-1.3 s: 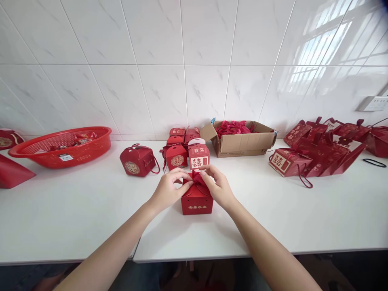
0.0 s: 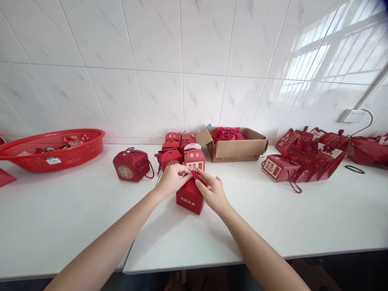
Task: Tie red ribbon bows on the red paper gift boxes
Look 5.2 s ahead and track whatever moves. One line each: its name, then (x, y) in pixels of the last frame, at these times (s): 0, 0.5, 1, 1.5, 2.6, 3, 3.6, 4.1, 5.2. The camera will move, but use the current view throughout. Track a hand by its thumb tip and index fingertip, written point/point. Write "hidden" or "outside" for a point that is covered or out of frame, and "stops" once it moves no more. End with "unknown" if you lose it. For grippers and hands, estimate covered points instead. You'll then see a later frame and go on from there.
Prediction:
left hand: (192, 175)/(194, 176) (188, 181)/(188, 182) (187, 182)/(187, 184) (186, 183)/(185, 184) (184, 177)/(184, 174) (189, 182)/(189, 182) (188, 179)/(189, 179) (183, 180)/(187, 178) (188, 184)/(186, 185)

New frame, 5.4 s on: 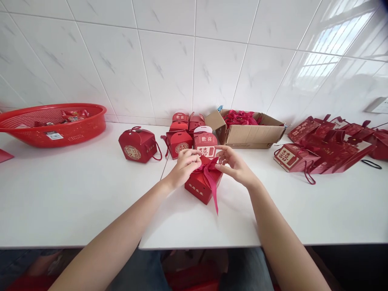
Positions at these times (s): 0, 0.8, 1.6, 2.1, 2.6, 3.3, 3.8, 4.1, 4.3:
left hand: (200, 162)/(201, 169) (203, 159)/(199, 167) (207, 162)/(199, 171) (210, 164)/(201, 173) (212, 170)/(194, 174) (209, 166)/(201, 174) (208, 167)/(198, 173) (202, 154)/(201, 168) (200, 153)/(200, 168)
right hand: (215, 164)/(214, 149) (218, 169)/(221, 163) (218, 163)/(214, 163) (214, 164)/(212, 162) (217, 167)/(216, 170) (217, 172)/(209, 173) (220, 176)/(205, 178) (226, 163)/(215, 158) (230, 160)/(218, 157)

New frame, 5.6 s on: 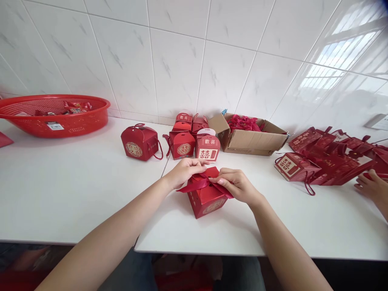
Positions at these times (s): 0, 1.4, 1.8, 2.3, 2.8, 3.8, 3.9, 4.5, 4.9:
red gift box with ribbon bow: (206, 195) (209, 195) (209, 195) (209, 194) (209, 192) (208, 164) (208, 166) (199, 180) (199, 181)
left hand: (209, 168)/(205, 174) (209, 169)/(201, 177) (208, 171)/(197, 176) (206, 169)/(197, 175) (193, 170)/(206, 160) (203, 175)/(203, 152) (200, 174)/(203, 154) (204, 162)/(202, 157) (205, 169)/(201, 158)
right hand: (219, 181)/(208, 184) (219, 182)/(212, 179) (223, 179)/(210, 184) (224, 178)/(212, 184) (239, 172)/(231, 164) (204, 178)/(218, 158) (207, 177)/(218, 158) (223, 162)/(206, 162) (216, 164)/(219, 171)

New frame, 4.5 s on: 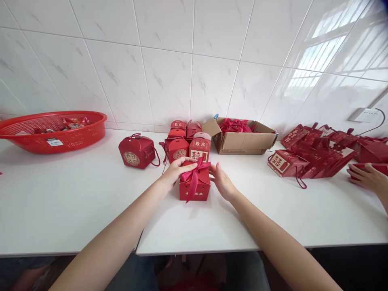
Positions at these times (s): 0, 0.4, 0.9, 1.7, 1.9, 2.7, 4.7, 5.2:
red gift box with ribbon bow: (195, 183) (195, 183) (194, 184) (193, 183) (194, 182) (194, 183) (322, 177) (335, 177)
left hand: (198, 165)/(196, 161) (199, 171)/(196, 162) (199, 171)/(195, 161) (199, 170)/(194, 162) (199, 171)/(194, 162) (196, 162)/(195, 162) (197, 170)/(194, 169) (199, 172)/(195, 168)
right hand: (215, 163)/(201, 165) (210, 166)/(213, 173) (211, 172)/(219, 177) (198, 191)/(201, 205) (208, 181)/(217, 192) (211, 193)/(215, 186) (313, 185)/(354, 184) (326, 190)/(340, 194)

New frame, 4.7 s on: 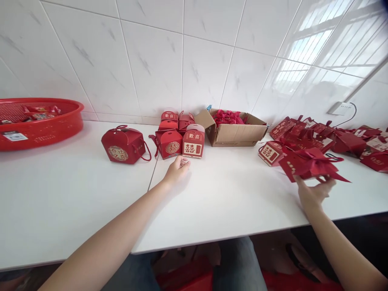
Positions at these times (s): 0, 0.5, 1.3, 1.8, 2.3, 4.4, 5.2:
red gift box with ribbon bow: (306, 165) (317, 165) (317, 165) hidden hidden hidden hidden
red gift box with cord handle: (124, 145) (124, 145) (124, 145) (124, 145) (119, 133) (203, 166) (201, 169)
long red satin ribbon: hidden hidden hidden hidden hidden (266, 155) (242, 174)
left hand: (191, 163)/(188, 163) (194, 166)/(189, 162) (194, 170)/(191, 164) (145, 142)/(104, 136) (124, 136)/(117, 129) (202, 177)/(192, 146) (193, 163)/(195, 163)
right hand: (299, 173)/(333, 170) (308, 176)/(319, 179) (280, 179)/(303, 174) (204, 157)/(213, 141) (209, 156)/(215, 142) (255, 127)/(249, 124) (220, 156)/(203, 143)

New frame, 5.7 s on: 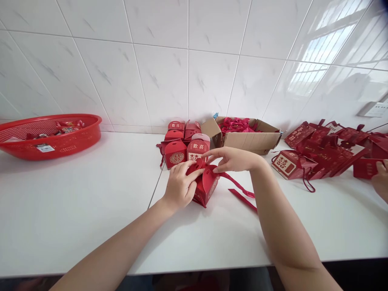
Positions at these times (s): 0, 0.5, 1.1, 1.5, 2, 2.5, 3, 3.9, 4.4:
red gift box with cord handle: (204, 185) (203, 189) (201, 196) (200, 197) (192, 193) (193, 194) stops
long red satin ribbon: (244, 191) (238, 192) (234, 193) (233, 193) (225, 196) (225, 198) (228, 198) stops
left hand: (191, 178)/(203, 171) (192, 180)/(202, 173) (196, 178)/(200, 180) (197, 180)/(198, 185) (178, 158)/(181, 165) (189, 167)/(192, 168) (189, 165)/(189, 158) (187, 164)/(189, 159) (188, 164)/(189, 161)
right hand: (216, 172)/(200, 158) (211, 173)/(197, 163) (203, 181)/(193, 172) (203, 180)/(199, 179) (199, 170)/(206, 176) (199, 172)/(204, 174) (195, 168)/(213, 171) (187, 170)/(202, 172) (188, 166)/(203, 170)

